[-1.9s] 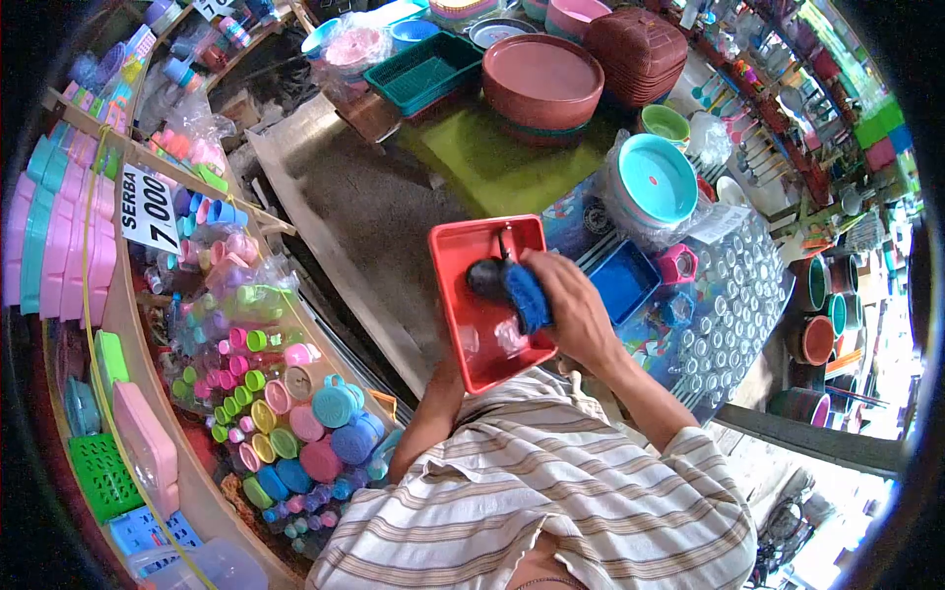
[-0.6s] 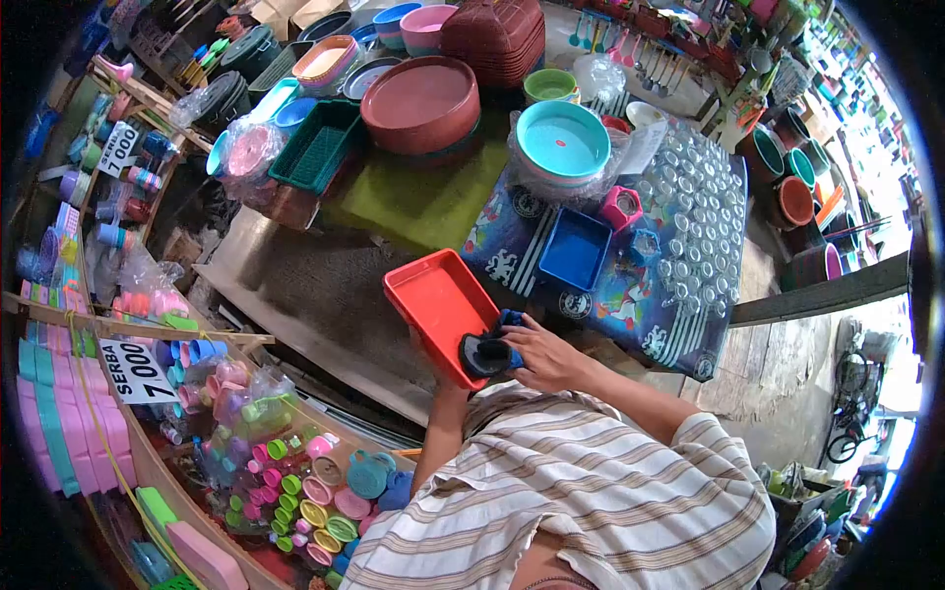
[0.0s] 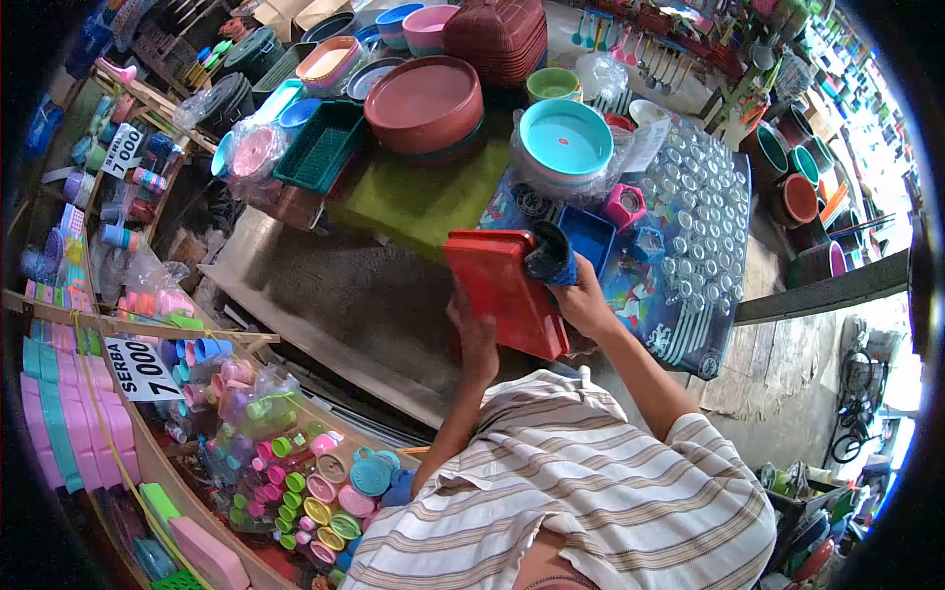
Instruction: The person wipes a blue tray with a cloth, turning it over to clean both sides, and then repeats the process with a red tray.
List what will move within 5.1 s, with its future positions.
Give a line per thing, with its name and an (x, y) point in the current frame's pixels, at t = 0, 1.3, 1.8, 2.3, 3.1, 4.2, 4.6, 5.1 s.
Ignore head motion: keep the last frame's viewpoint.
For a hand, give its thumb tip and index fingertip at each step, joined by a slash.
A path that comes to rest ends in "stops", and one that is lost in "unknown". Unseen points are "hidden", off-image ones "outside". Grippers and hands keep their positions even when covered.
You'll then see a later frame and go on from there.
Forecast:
red rectangular plastic tray: (505, 292) (508, 332) (504, 321) (446, 282) (453, 284) (551, 273) (572, 332) (588, 277)
blue and black cloth: (549, 254) (514, 287) (520, 269) (464, 342) (469, 349) (541, 323) (610, 278) (636, 289)
left hand: (497, 314)/(457, 280) (454, 327)/(465, 306) (463, 324)/(470, 322) (448, 317)/(460, 292) (403, 308)/(436, 284) (502, 308)/(521, 290) (546, 290)/(563, 283) (596, 282)/(588, 268)
right hand: (529, 275)/(526, 257) (524, 325)/(502, 243) (531, 300)/(505, 238) (487, 375)/(459, 312) (500, 379)/(453, 333) (538, 366)/(516, 309) (595, 300)/(609, 250) (629, 272)/(626, 267)

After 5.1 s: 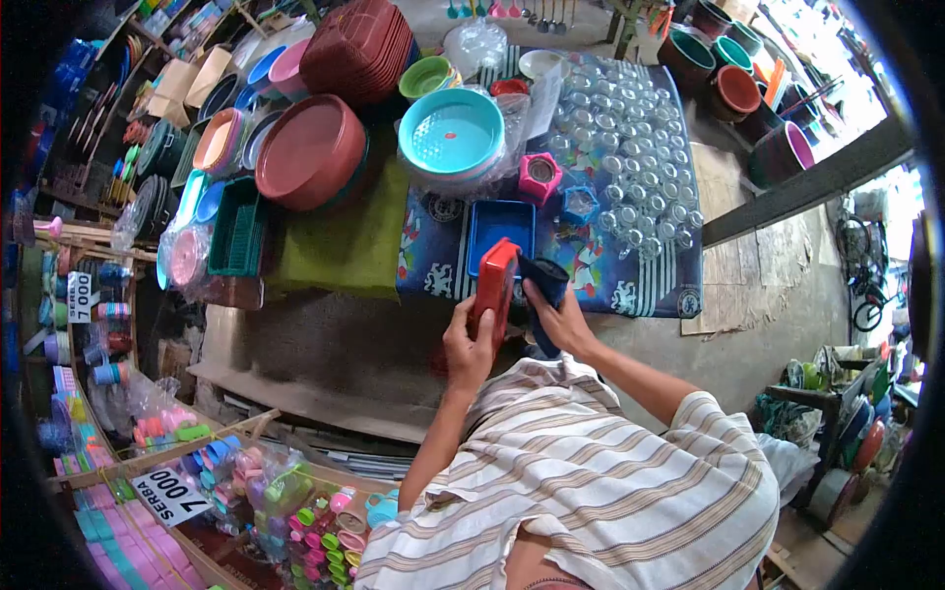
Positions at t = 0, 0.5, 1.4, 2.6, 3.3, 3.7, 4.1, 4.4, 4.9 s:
red rectangular plastic tray: (495, 292) (512, 247) (506, 234) stops
red rectangular plastic tray: hidden (454, 354) (454, 354) (454, 354) (453, 357) (455, 357) (442, 348) (446, 352) (445, 378)
blue and black cloth: (542, 296) (555, 250) (556, 229) (438, 345) (451, 344) (451, 342) (445, 334) (454, 333) (448, 355)
left hand: (488, 310)/(478, 295) (534, 269)/(507, 223) (482, 273)/(467, 257) (442, 385)/(444, 380) (444, 371)/(452, 371) (441, 369)/(446, 370) (424, 360)/(427, 361) (426, 367)/(431, 368) (408, 392)/(421, 384)
right hand: (525, 284)/(526, 273) (536, 245)/(535, 254) (540, 221)/(549, 229) (440, 337)/(441, 341) (444, 350)/(456, 334) (450, 349)/(452, 328) (442, 341)/(451, 325) (447, 338)/(456, 322) (445, 357)/(443, 353)

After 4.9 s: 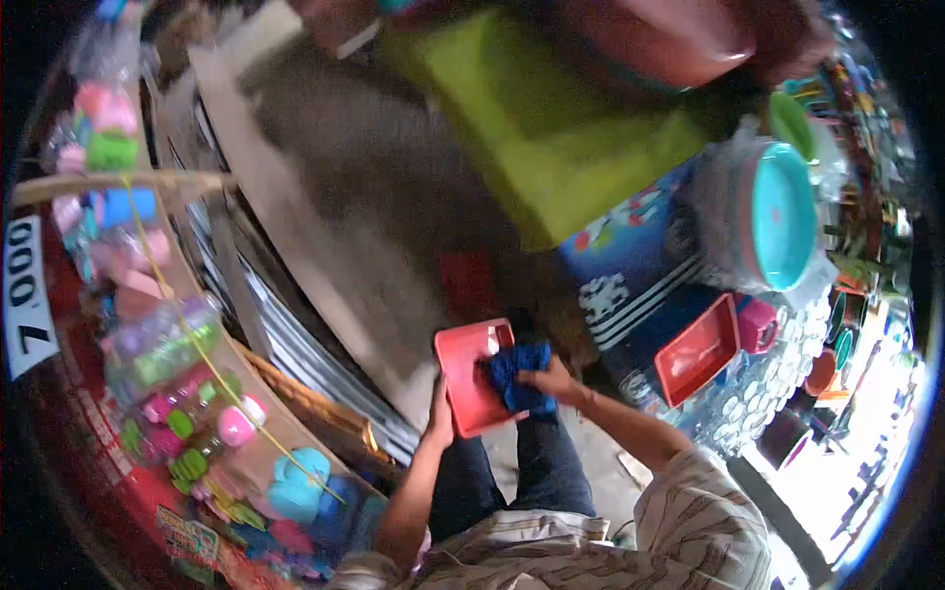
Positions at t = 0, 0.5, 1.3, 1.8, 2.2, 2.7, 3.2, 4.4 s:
red rectangular plastic tray: (480, 376) (577, 462) (676, 504) (682, 526) (689, 516) (696, 518) (720, 493) (679, 526)
blue and black cloth: (521, 376) (708, 431) outside outside (768, 563) (779, 585) outside (772, 577)
left hand: (439, 375)/(455, 369) (526, 469)/(537, 425) (612, 537)/(633, 499) (654, 578)/(673, 513) (668, 579)/(684, 504) (675, 550)/(695, 485) (654, 559)/(692, 515) (689, 575)/(706, 505)
right hand: (518, 377)/(516, 363) (707, 436)/(709, 410) unknown

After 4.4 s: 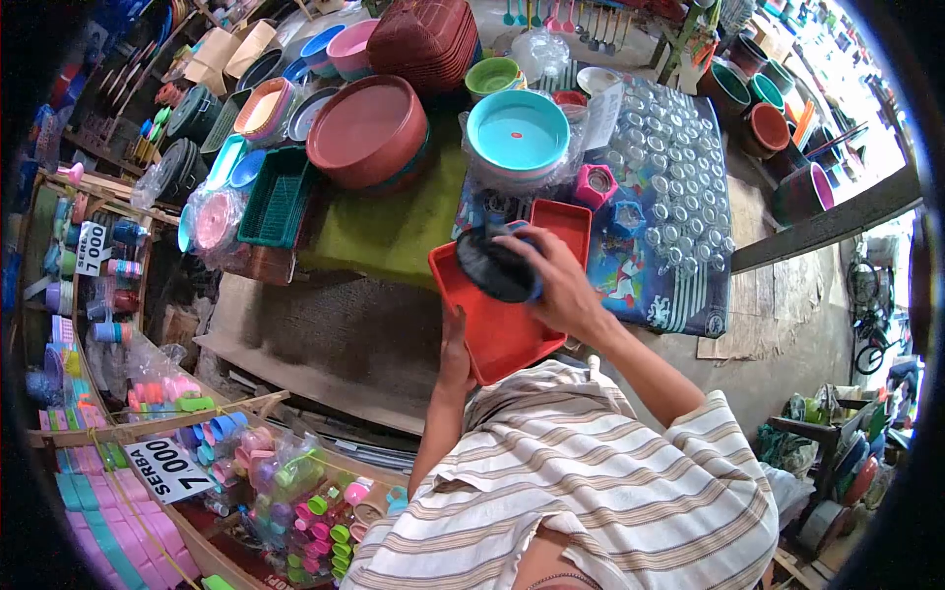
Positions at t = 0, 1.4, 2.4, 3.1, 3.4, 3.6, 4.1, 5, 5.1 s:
red rectangular plastic tray: (496, 308) (478, 287) (543, 297) (504, 267) (554, 311) (583, 269) (535, 303) (486, 263) (468, 267)
blue and black cloth: (498, 263) (498, 349) (640, 235) (574, 306) (579, 249) (538, 287) (569, 241) (497, 326) (507, 345)
left hand: (457, 309)/(465, 285) (468, 304)/(448, 280) (476, 278)/(499, 266) (442, 273)/(467, 252) (504, 295)/(506, 268) (511, 303)/(501, 270) (490, 298)/(494, 268) (466, 288)/(489, 265) (409, 268)/(436, 247)
right hand: (516, 296)/(504, 240) (517, 368)/(498, 335) (629, 235)/(633, 216) (579, 339)/(570, 281) (575, 292)/(574, 221) (525, 345)/(500, 291) (552, 276)/(556, 217) (507, 374)/(493, 309) (517, 390)/(489, 339)

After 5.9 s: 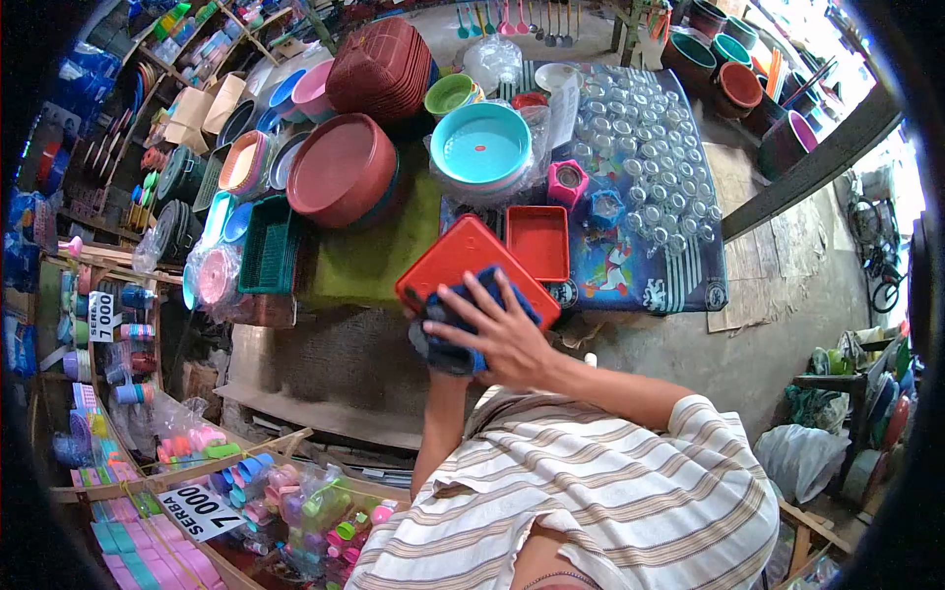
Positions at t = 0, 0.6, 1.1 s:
red rectangular plastic tray: (475, 286) (463, 296) (532, 305)
blue and black cloth: (465, 326) (496, 315) (482, 291)
left hand: (441, 324)/(453, 292) (405, 311)/(444, 282) (473, 294)/(475, 281)
right hand: (474, 368)/(426, 324) (508, 363)/(468, 316) (487, 337)/(452, 293)

